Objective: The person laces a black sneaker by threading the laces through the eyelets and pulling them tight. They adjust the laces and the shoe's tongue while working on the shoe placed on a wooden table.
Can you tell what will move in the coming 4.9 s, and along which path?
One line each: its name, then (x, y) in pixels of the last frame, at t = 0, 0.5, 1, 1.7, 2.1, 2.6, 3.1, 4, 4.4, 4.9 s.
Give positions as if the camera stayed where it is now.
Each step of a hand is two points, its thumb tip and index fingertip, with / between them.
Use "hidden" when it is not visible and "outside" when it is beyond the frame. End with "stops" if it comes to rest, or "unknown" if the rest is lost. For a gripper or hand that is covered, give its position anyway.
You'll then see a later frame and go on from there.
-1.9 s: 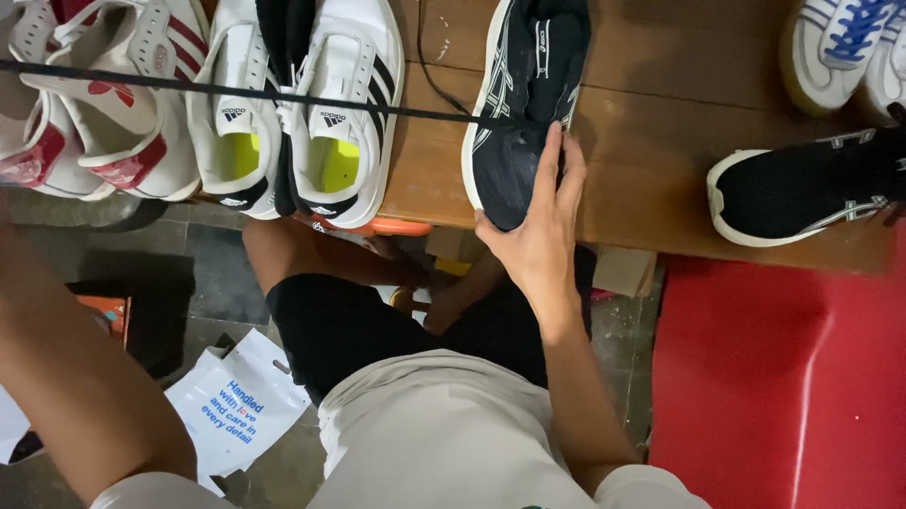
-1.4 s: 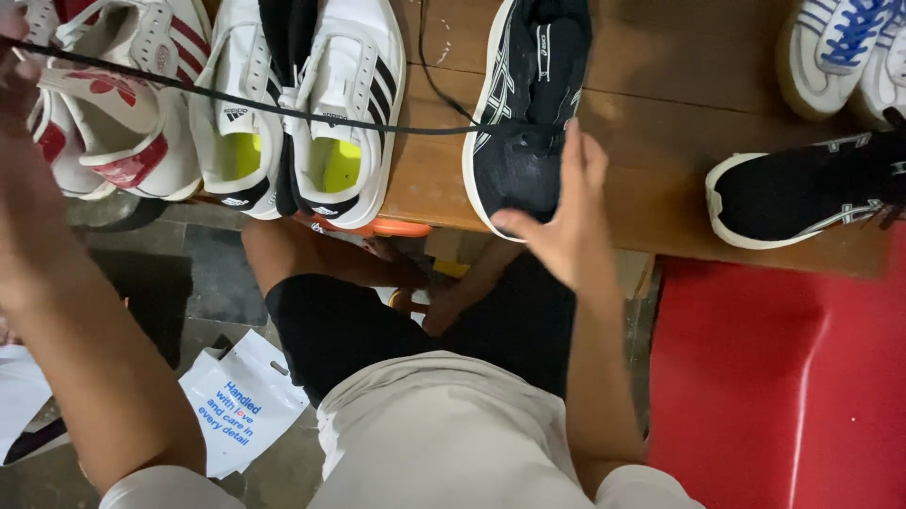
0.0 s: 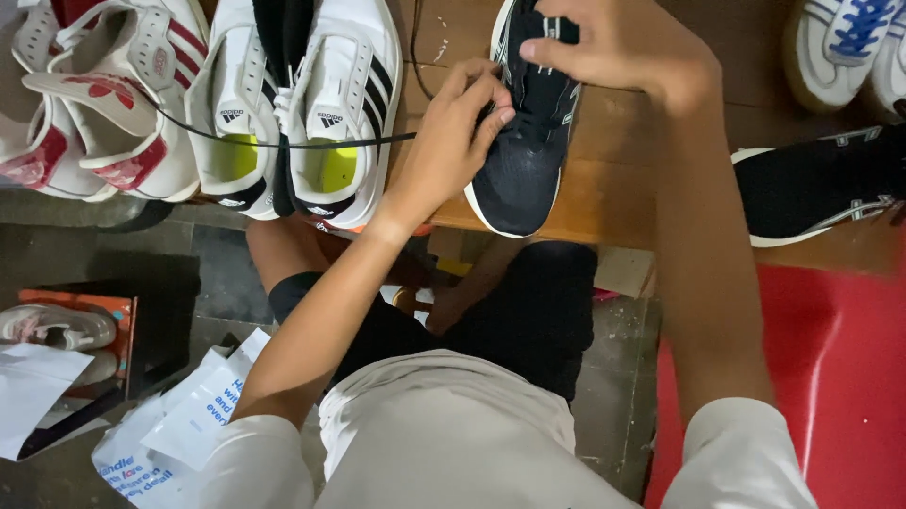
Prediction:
black sneaker with white sole: (528, 110) (547, 119) (548, 120) (550, 113) stops
black shoelace: (495, 124) (511, 120) (513, 106) (486, 136) (486, 136) (486, 136) (486, 136) (486, 136) (486, 136) (509, 137)
left hand: (509, 110)/(504, 109) (537, 114)/(521, 112) (539, 94)/(526, 93) (503, 169)/(506, 154) (481, 164)/(486, 172) (475, 162)/(478, 172) (481, 160)/(491, 157) (476, 174)/(483, 164) (484, 151)/(499, 139) (531, 139)/(525, 121)
right hand: (530, 48)/(554, 52) (562, 59)/(562, 59) (564, 62)/(573, 48) (615, 147)/(628, 129) (609, 136)/(616, 120) (611, 131)/(618, 119) (609, 135)/(615, 121) (610, 137)/(609, 123) (608, 149)/(599, 130) (600, 162)/(584, 149)

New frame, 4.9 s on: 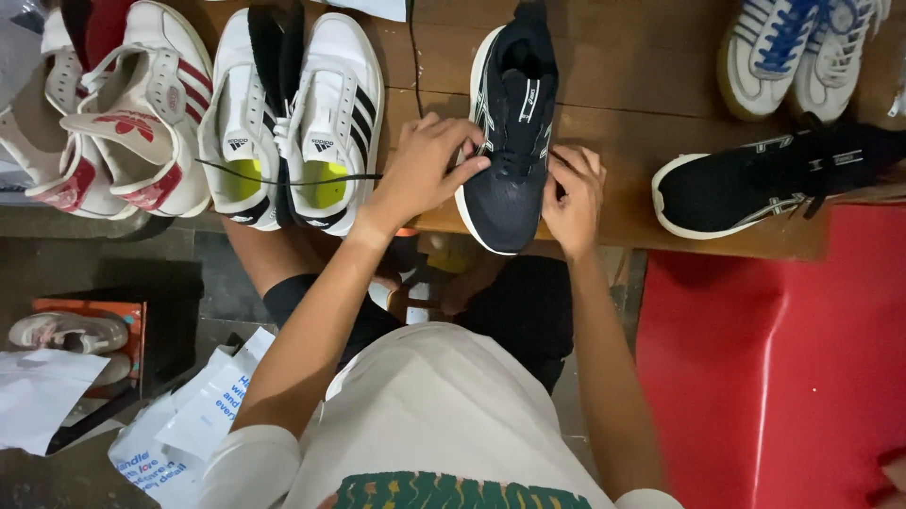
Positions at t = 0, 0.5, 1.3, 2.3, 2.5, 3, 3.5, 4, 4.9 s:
black shoelace: (474, 153) (484, 147) (507, 141) (537, 160) (537, 159) (518, 172) (531, 181) (523, 153) (519, 182)
left hand: (486, 159)/(481, 144) (480, 151)/(473, 157) (505, 145)/(492, 165) (474, 143)/(462, 168) (482, 145)/(481, 169) (475, 160)/(481, 179) (475, 187)/(472, 183) (380, 109)/(400, 68) (470, 151)/(465, 143)
right hand: (553, 173)/(538, 162) (555, 167)/(550, 144) (526, 161)/(517, 144) (628, 174)/(621, 186) (626, 171)/(619, 157) (559, 185)/(557, 198) (593, 188)/(584, 207) (658, 195)/(641, 188) (567, 169)/(561, 165)

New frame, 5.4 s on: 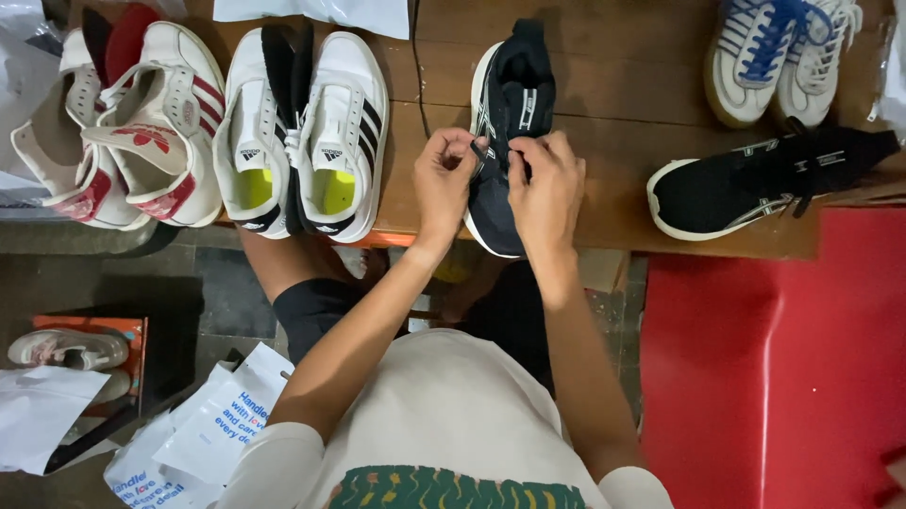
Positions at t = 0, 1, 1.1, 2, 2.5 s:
black shoelace: (488, 154) (485, 156) (484, 157) (491, 155) (507, 167)
left hand: (484, 139)/(474, 142) (488, 141)/(478, 142) (488, 139)/(479, 140) (494, 145)/(490, 139) (496, 150)/(500, 145)
right hand: (514, 151)/(512, 148) (499, 150)/(505, 144) (499, 149)/(506, 143) (506, 148)/(508, 140) (532, 141)/(525, 138)

